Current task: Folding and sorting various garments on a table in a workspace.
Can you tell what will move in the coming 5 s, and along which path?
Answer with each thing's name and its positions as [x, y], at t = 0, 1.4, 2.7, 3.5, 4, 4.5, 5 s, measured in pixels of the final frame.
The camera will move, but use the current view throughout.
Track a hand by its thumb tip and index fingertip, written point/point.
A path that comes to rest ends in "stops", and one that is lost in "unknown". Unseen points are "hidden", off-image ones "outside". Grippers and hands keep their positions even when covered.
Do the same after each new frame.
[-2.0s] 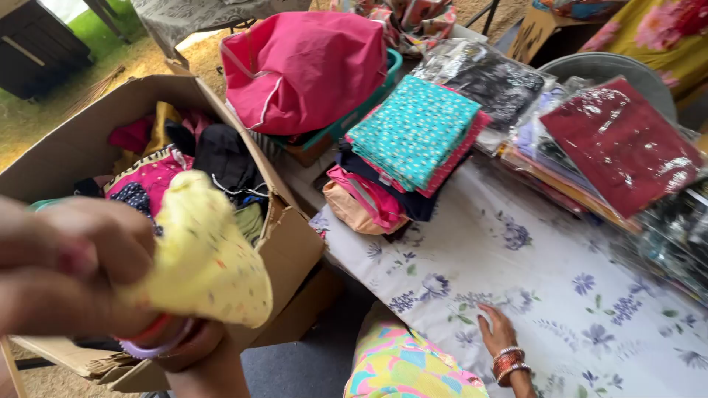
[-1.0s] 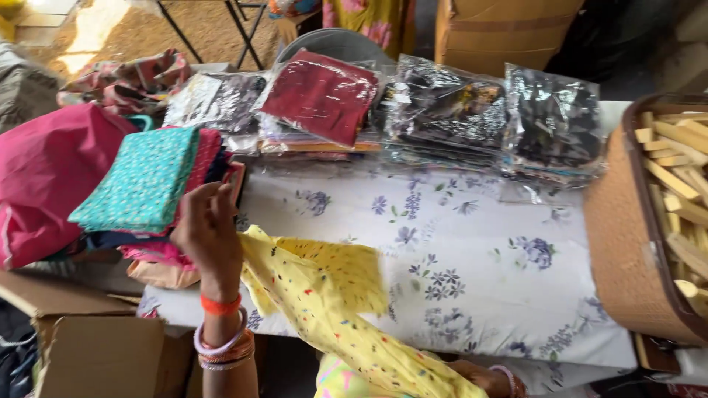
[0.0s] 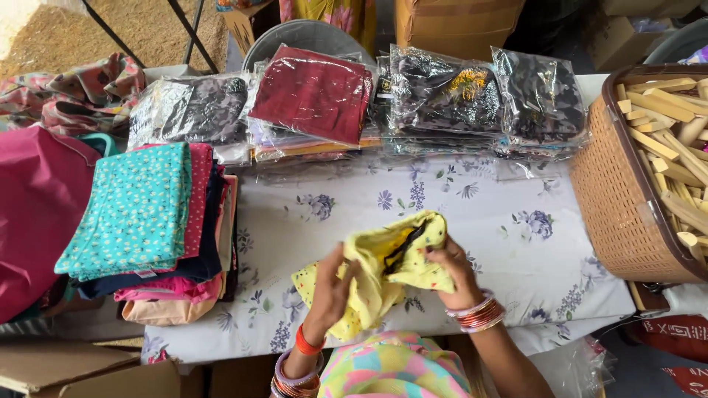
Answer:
yellow patterned pants: [374, 271] [585, 223] [397, 274] [390, 295] [396, 292] [401, 285] [408, 275]
left hand: [359, 261]/[363, 247] [688, 143]/[677, 117] [254, 295]/[262, 287] [223, 311]/[209, 305] [299, 289]/[290, 269] [277, 289]/[273, 280] [303, 290]/[291, 295]
right hand: [432, 255]/[421, 236] [441, 293]/[468, 257] [495, 290]/[483, 280] [528, 295]/[526, 286] [512, 289]/[511, 281] [575, 252]/[571, 247] [573, 227]/[572, 223]

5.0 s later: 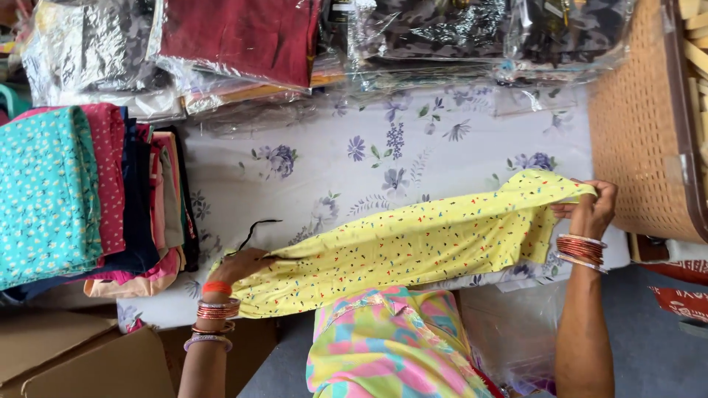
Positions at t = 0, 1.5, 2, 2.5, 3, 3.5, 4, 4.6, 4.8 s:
yellow patterned pants: [387, 245] [332, 233] [335, 195] [344, 226] [362, 223] [353, 216] [365, 193] [354, 197] [358, 198]
left hand: [275, 261]/[265, 262] [243, 263]/[222, 271] [205, 263]/[189, 265] [232, 286]/[197, 281] [276, 230]/[293, 212] [294, 207]/[298, 200] [292, 178]/[291, 172] [242, 281]/[219, 298] [253, 283]/[232, 294]
right hand: [589, 188]/[589, 182] [529, 226]/[546, 220] [590, 178]/[592, 175] [550, 238]/[571, 219] [565, 221]/[568, 197] [538, 206]/[542, 197] [579, 180]/[583, 177] [563, 232]/[588, 237] [555, 232]/[578, 237]

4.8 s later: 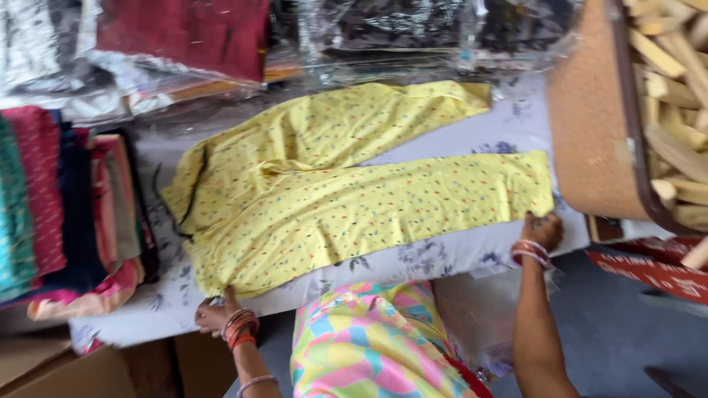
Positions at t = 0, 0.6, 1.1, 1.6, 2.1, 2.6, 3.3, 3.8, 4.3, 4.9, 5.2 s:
yellow patterned pants: [332, 193] [331, 202] [324, 208] [333, 206] [335, 203] [327, 202] [334, 204] [337, 196] [341, 197] [335, 198] [325, 197]
left hand: [231, 288]/[209, 301] [201, 287]/[189, 292] [208, 297]/[175, 313] [346, 261]/[336, 236] [273, 260]/[240, 252] [325, 239]/[305, 216] [216, 237]/[206, 239] [196, 239]/[182, 241] [327, 213]/[311, 191] [267, 253]/[242, 241] [226, 264]/[201, 253]
right hand: [527, 212]/[548, 216] [553, 215]/[578, 216] [549, 220]/[580, 215] [402, 246]/[409, 210] [517, 194]/[539, 173] [507, 180]/[530, 157] [470, 206]/[493, 186] [478, 195]/[501, 179] stops

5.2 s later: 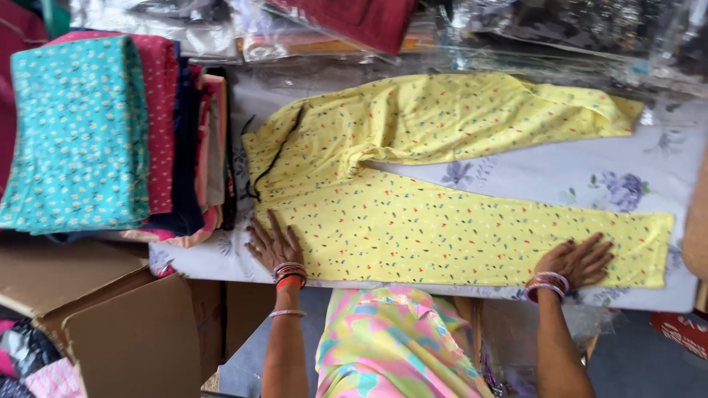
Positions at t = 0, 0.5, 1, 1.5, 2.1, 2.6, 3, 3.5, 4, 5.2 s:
yellow patterned pants: [404, 193] [398, 200] [401, 188] [395, 191] [407, 194] [396, 190] [411, 191] [423, 198] [430, 202] [447, 241]
left hand: [289, 228]/[270, 210] [418, 251]/[413, 221] [309, 215]/[285, 200] [384, 197]/[375, 170] [376, 186]/[366, 158] [340, 209]/[326, 189] [328, 208]/[306, 189] [294, 143]/[287, 114] [283, 123]/[278, 128] [266, 221]/[246, 223]
right hand: [570, 244]/[604, 233] [402, 251]/[410, 225] [597, 236]/[640, 232] [476, 214]/[499, 185] [503, 218]/[527, 194] [609, 246]/[652, 231] [622, 248]/[665, 237] [594, 156]/[633, 134] [619, 140]/[636, 122] [644, 271]/[666, 265]

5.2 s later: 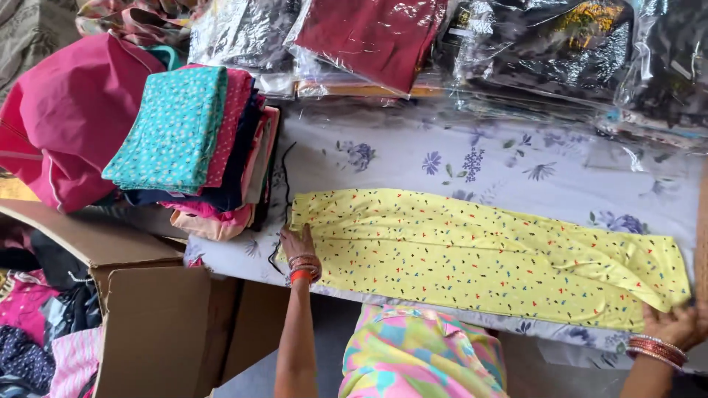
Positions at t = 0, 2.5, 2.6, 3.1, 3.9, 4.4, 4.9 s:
yellow patterned pants: [470, 254] [473, 266] [451, 263] [462, 259] [491, 265] stops
left hand: [304, 225]/[287, 227] [331, 198]/[331, 191] [318, 205]/[319, 198] [385, 202]/[393, 189] [404, 205]/[398, 196] [392, 197]/[387, 193] [399, 192]/[395, 189]
right hand: [675, 299]/[699, 295] [677, 342]/[699, 345] [668, 339]/[689, 343] [681, 306]/outside [677, 278]/[702, 281] [695, 279]/[704, 282] [692, 279]/outside

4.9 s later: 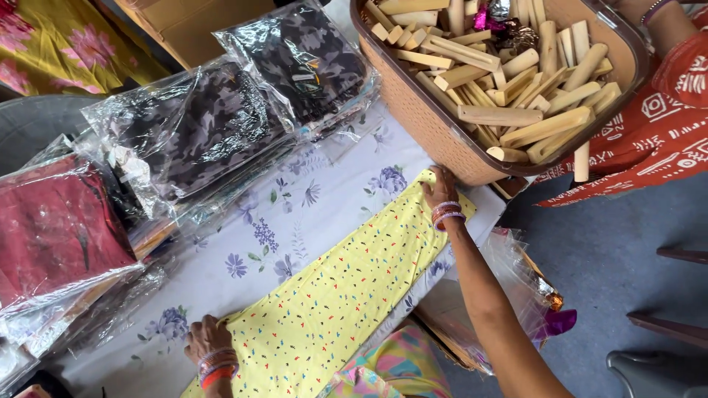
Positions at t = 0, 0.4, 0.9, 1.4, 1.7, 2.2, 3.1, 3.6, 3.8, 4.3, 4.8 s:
yellow patterned pants: [332, 296] [335, 289] [325, 298] [322, 301] [319, 302] [327, 300] [331, 310] [333, 307] [329, 312] [327, 317] [322, 306]
left hand: [224, 324]/[220, 323] [330, 345]/[321, 334] [335, 344]/[330, 337] [338, 359]/[333, 354] [336, 349]/[333, 344] [294, 319]/[261, 306] [220, 331]/[209, 331] [280, 315]/[254, 316] [289, 319]/[260, 306] [235, 329]/[209, 321] [280, 282]/[280, 272]
right hand: [427, 181]/[433, 167] [468, 202]/[480, 197] [469, 201]/[479, 196] [470, 202]/[479, 195] [457, 208]/[466, 196] [402, 207]/[406, 182] [403, 202]/[407, 180] [365, 259]/[362, 233] [354, 288]/[342, 257] [408, 210]/[422, 182] [352, 344]/[332, 334]

